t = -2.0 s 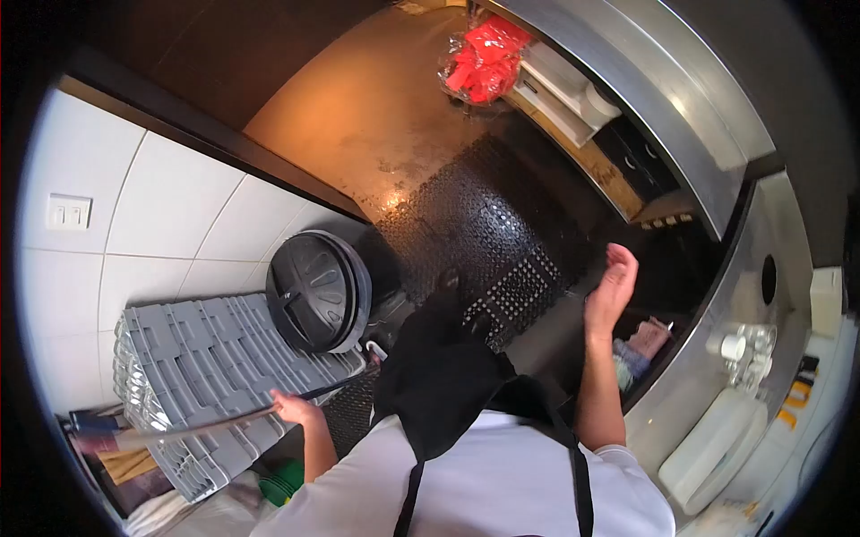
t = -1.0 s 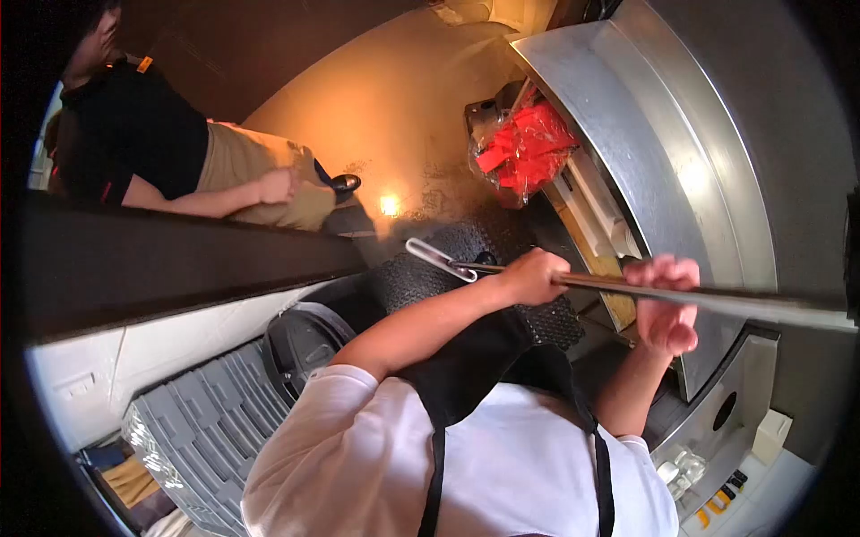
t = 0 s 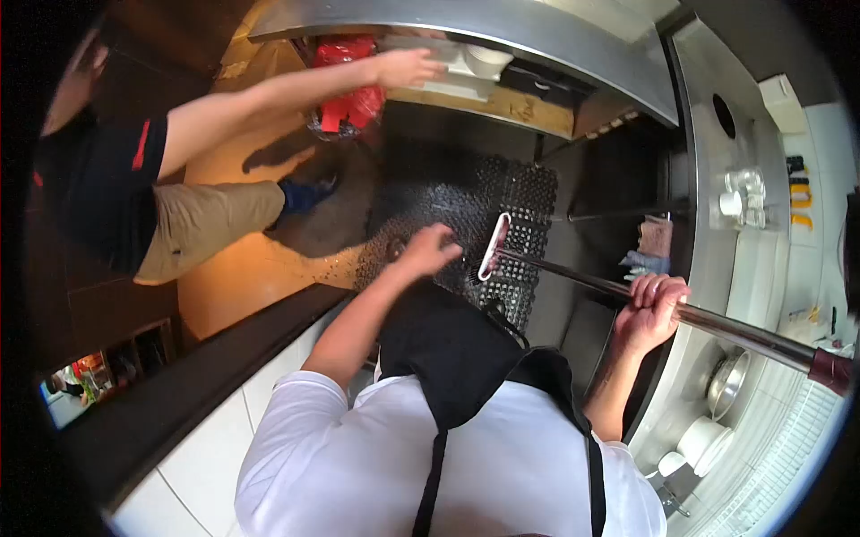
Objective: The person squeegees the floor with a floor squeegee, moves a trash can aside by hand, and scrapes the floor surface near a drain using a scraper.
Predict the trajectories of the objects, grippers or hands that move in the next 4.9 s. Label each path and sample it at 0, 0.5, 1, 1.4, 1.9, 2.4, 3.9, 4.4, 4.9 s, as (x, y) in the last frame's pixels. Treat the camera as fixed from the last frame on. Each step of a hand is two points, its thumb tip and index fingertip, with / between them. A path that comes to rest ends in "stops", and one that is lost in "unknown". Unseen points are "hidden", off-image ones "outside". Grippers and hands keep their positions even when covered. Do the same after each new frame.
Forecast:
long-handled floor squeegee brush: (611, 289) (672, 329) (694, 346) (691, 374) (628, 284) (526, 173) (524, 219) (603, 282) (590, 276)
left hand: (457, 248)/(447, 231) (404, 356)/(400, 361) (413, 321)/(409, 324) (431, 315)/(419, 308) (584, 259)/(565, 262) (503, 153)/(491, 157) (501, 182)/(497, 178) (585, 264)/(582, 259) (577, 257)/(574, 254)
right hand: (686, 288)/(660, 300) (677, 309)/(667, 321) (699, 330)/(685, 338) (708, 365)/(693, 368) (747, 350)/(733, 329) (595, 203)/(586, 209) (566, 258)/(570, 263) (631, 351)/(622, 353) (621, 354)/(615, 360)

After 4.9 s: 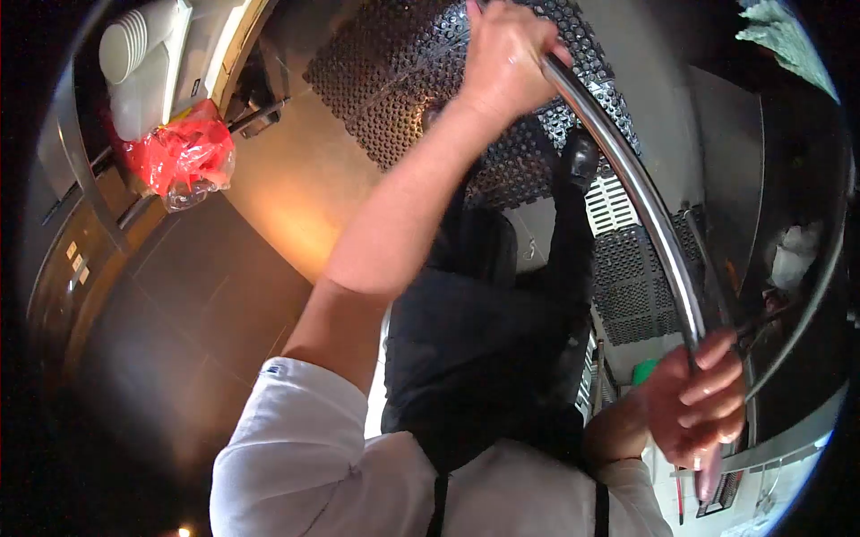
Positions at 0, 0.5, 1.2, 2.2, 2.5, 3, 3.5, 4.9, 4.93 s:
long-handled floor squeegee brush: (591, 114) (372, 57) outside (316, 39) (302, 48) (298, 77) (252, 98) (264, 315) (279, 263)
left hand: (557, 47)/(536, 49) (333, 42)/(328, 33) (436, 2)/outside (308, 32)/(304, 41) (291, 42)/(292, 49) (306, 63)/(299, 71) (280, 60)/(276, 65) (427, 106)/(405, 111) (398, 102)/(378, 100)
right hand: (701, 441)/(687, 441) (419, 77)/(433, 83) (793, 55)/(775, 92) (328, 36)/(317, 32) (247, 47)/(257, 48) (304, 80)/(287, 74) (215, 136)/(222, 146) unknown

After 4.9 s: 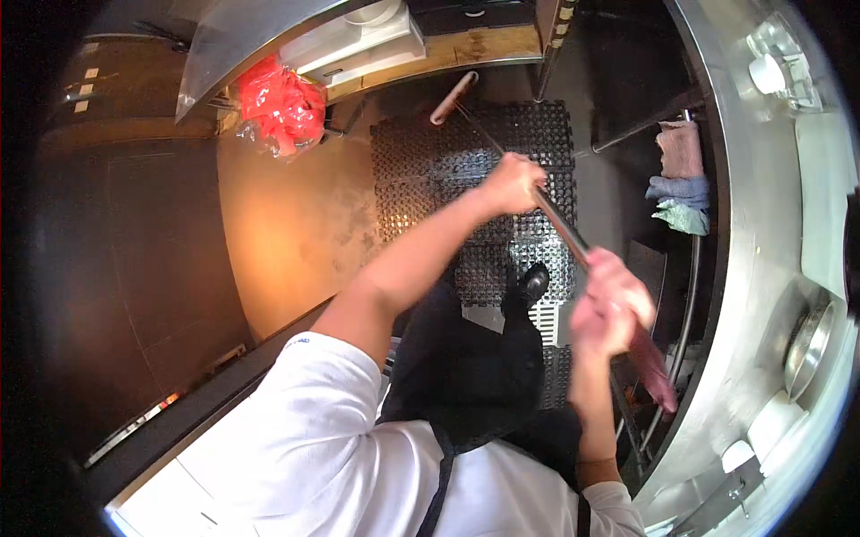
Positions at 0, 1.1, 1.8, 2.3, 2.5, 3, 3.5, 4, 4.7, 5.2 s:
long-handled floor squeegee brush: (548, 207) (333, 232) (263, 188) (300, 132) (317, 124) (354, 161) (544, 136) (729, 231) (658, 62) outside
left hand: (537, 193)/(531, 188) (363, 227)/(355, 236) (325, 184)/(321, 190) (361, 126)/(351, 131) (399, 124)/(389, 125) (440, 168)/(440, 162) (574, 146)/(553, 138) (688, 222)/(663, 210) (640, 71)/(632, 65) (728, 63)/(717, 52)
right hand: (611, 285)/(605, 291) (305, 211)/(314, 224) (167, 155)/(193, 160) (211, 130)/(217, 160) (188, 134)/(195, 165) (116, 428)/(203, 434) (555, 211)/(554, 315) unknown

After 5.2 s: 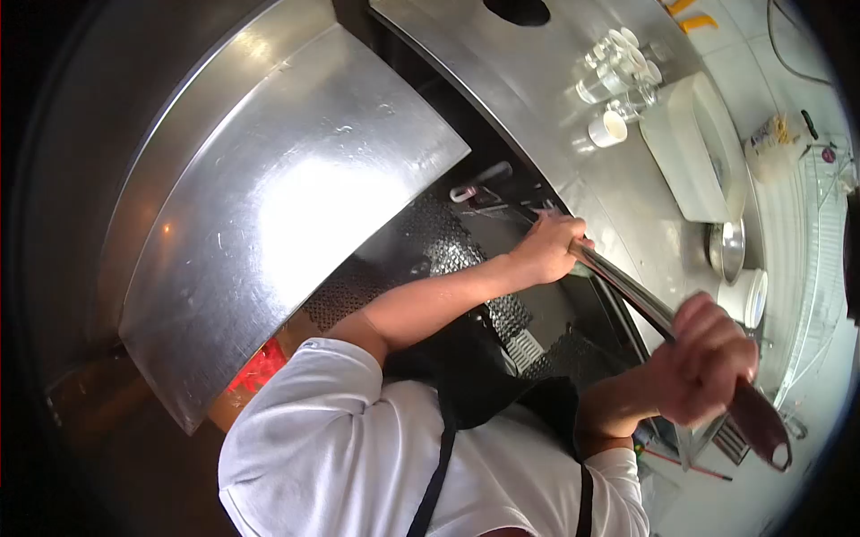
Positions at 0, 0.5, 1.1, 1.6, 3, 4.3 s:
long-handled floor squeegee brush: (591, 260) (541, 273) (572, 435) (518, 297) (551, 438) (545, 447)
left hand: (583, 246)/(574, 241) (539, 262)/(524, 258) (580, 422)/(570, 421) (538, 293)/(545, 285) (552, 431)/(560, 427) (549, 438)/(551, 434)
right hand: (718, 364)/(702, 373) (623, 315)/(615, 340) outside (549, 386)/(554, 384) (591, 501)/(579, 506) (584, 511)/(570, 514)

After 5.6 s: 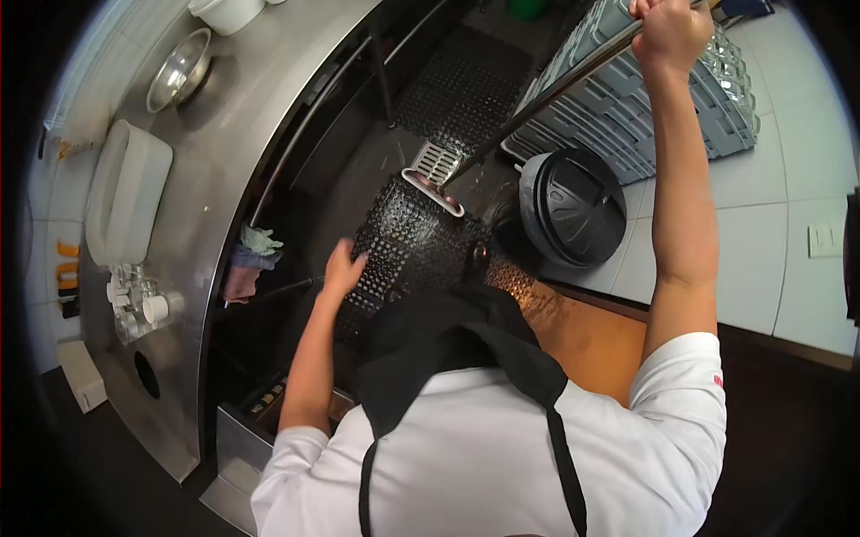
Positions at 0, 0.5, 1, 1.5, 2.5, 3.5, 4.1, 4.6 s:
long-handled floor squeegee brush: (571, 78) (651, 62) (687, 96) (657, 221) stops
small white scrap of litter: hidden hidden hidden hidden (501, 177) hidden (506, 228) hidden
left hand: (367, 259)/(353, 246) (404, 358)/(405, 358) (398, 294)/(393, 294) (383, 257)/(380, 258) (358, 323)/(361, 332) (519, 171)/(519, 175) (571, 195)/(552, 188) (561, 195)/(537, 185)
right hand: outside (703, 1)/(697, 9) (745, 44)/(744, 56) (756, 130)/(791, 157) (482, 186)/(489, 190) (485, 217)/(486, 218) (512, 232)/(517, 227) (518, 252)/(525, 238)

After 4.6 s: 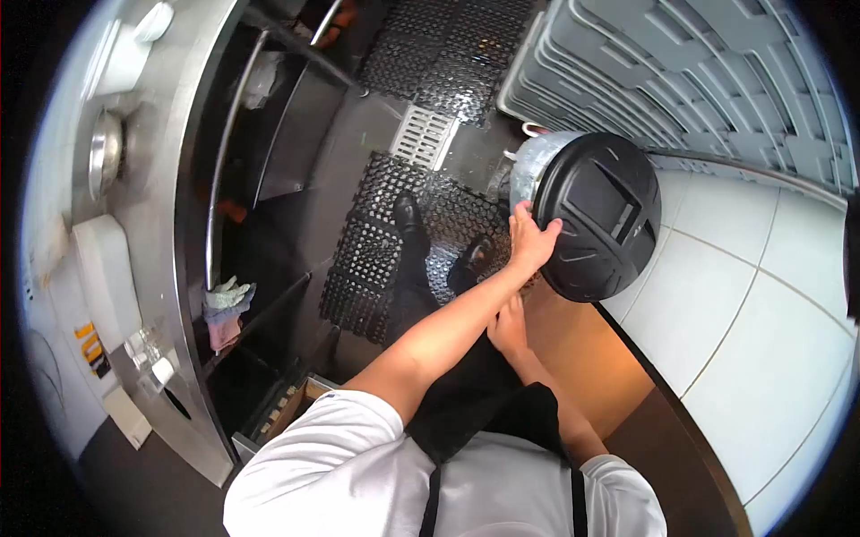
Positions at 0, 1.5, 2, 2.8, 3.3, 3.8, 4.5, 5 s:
black trash can lid: (598, 216) (465, 155) (465, 155) (465, 155) (465, 155) (465, 155) (540, 187) (537, 183)
scraper with green and black handle: hidden (257, 179) (399, 101) (411, 99) (417, 97) (403, 89) stops
green vegetable scrap: (363, 138) (363, 138) (363, 138) (364, 137) (368, 141) (498, 146) (532, 165) hidden
left hand: (558, 223)/(525, 204) (272, 181)/(260, 178) (357, 146)/(351, 144) (364, 142)/(358, 141) (363, 139)/(360, 139) (485, 143)/(494, 141) (530, 163)/(536, 170) (528, 177)/(536, 173)
right hand: (493, 302)/(504, 282) (344, 174)/(349, 174) (395, 102)/(393, 108) (409, 98)/(406, 104) (413, 96)/(410, 100) (399, 103)/(407, 101) stops

